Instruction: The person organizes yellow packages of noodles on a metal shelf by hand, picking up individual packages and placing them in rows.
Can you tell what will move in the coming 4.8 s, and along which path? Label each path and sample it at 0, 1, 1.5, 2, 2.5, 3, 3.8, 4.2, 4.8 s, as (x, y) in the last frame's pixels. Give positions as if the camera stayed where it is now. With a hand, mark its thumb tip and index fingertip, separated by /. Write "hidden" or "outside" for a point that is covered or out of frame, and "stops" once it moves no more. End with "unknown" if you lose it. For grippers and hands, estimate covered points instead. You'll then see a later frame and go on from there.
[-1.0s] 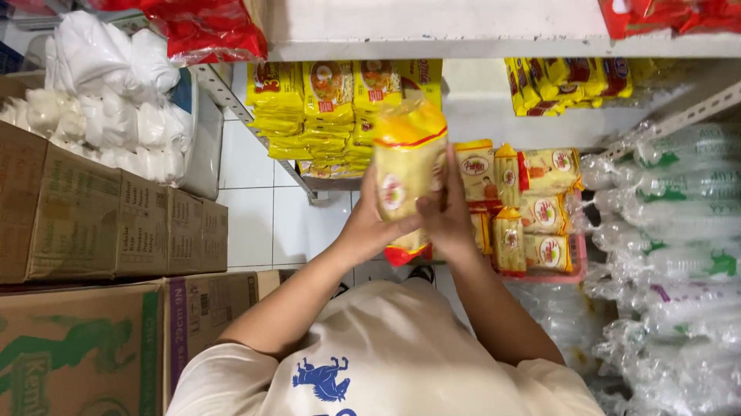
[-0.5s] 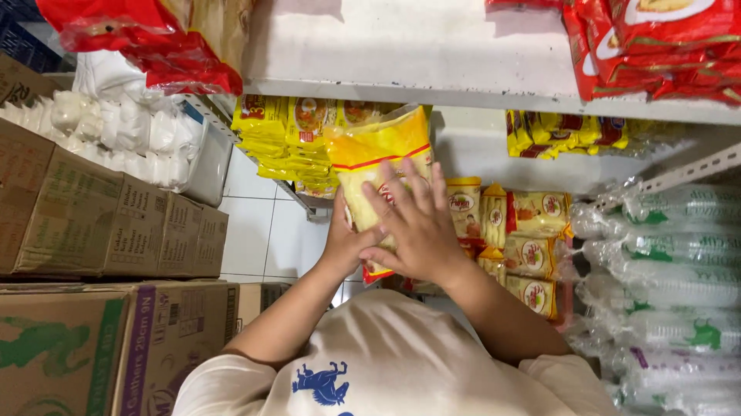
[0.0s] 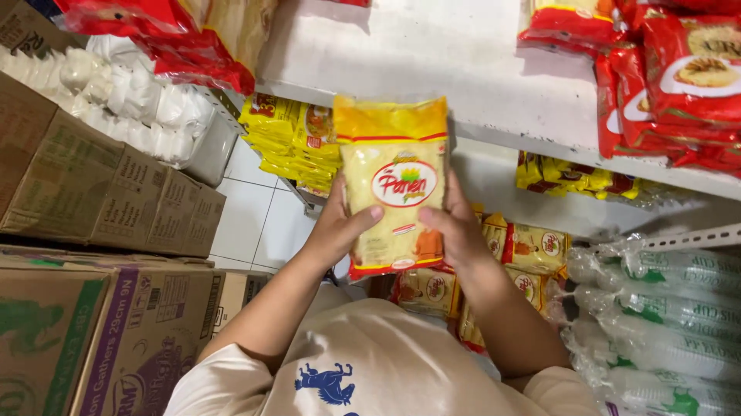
yellow Panen noodle package: (395, 185) outside outside hidden hidden hidden hidden hidden hidden
yellow Panen noodle package: (460, 236) (460, 236) (460, 236) (460, 236) (464, 231) (466, 232) (475, 275) (428, 302) (360, 348)
left hand: (375, 209)/(365, 163) (321, 152)/(340, 136) (319, 141)/(344, 135) (385, 218)/(402, 222) (434, 234)/(434, 241) (467, 229)/(466, 235) (442, 250)/(444, 235) (394, 264)/(397, 260) (314, 309)/(309, 306)
right hand: (421, 211)/(427, 158) outside outside (517, 222)/(498, 210) (482, 264)/(487, 257) (465, 244)/(480, 238) (466, 294)/(484, 259) (425, 319)/(444, 281) (368, 361)/(390, 308)

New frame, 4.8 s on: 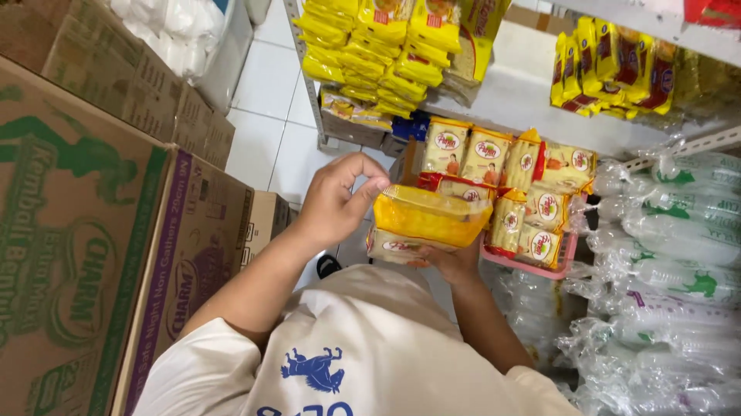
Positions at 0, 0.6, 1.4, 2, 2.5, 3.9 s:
yellow Panen noodle package: (426, 224) (397, 229) (380, 223) (357, 213) (352, 229) (477, 134)
left hand: (384, 179)/(376, 179) (359, 186)/(355, 188) (281, 191)/(357, 127) (313, 218)/(394, 195) (309, 243)/(378, 205) (459, 146)/(464, 83)
right hand: (421, 248)/(439, 200) (422, 247)/(419, 199) (472, 165)/(443, 156) (364, 263)/(371, 194) (367, 259)/(366, 190) (497, 147)/(443, 106)

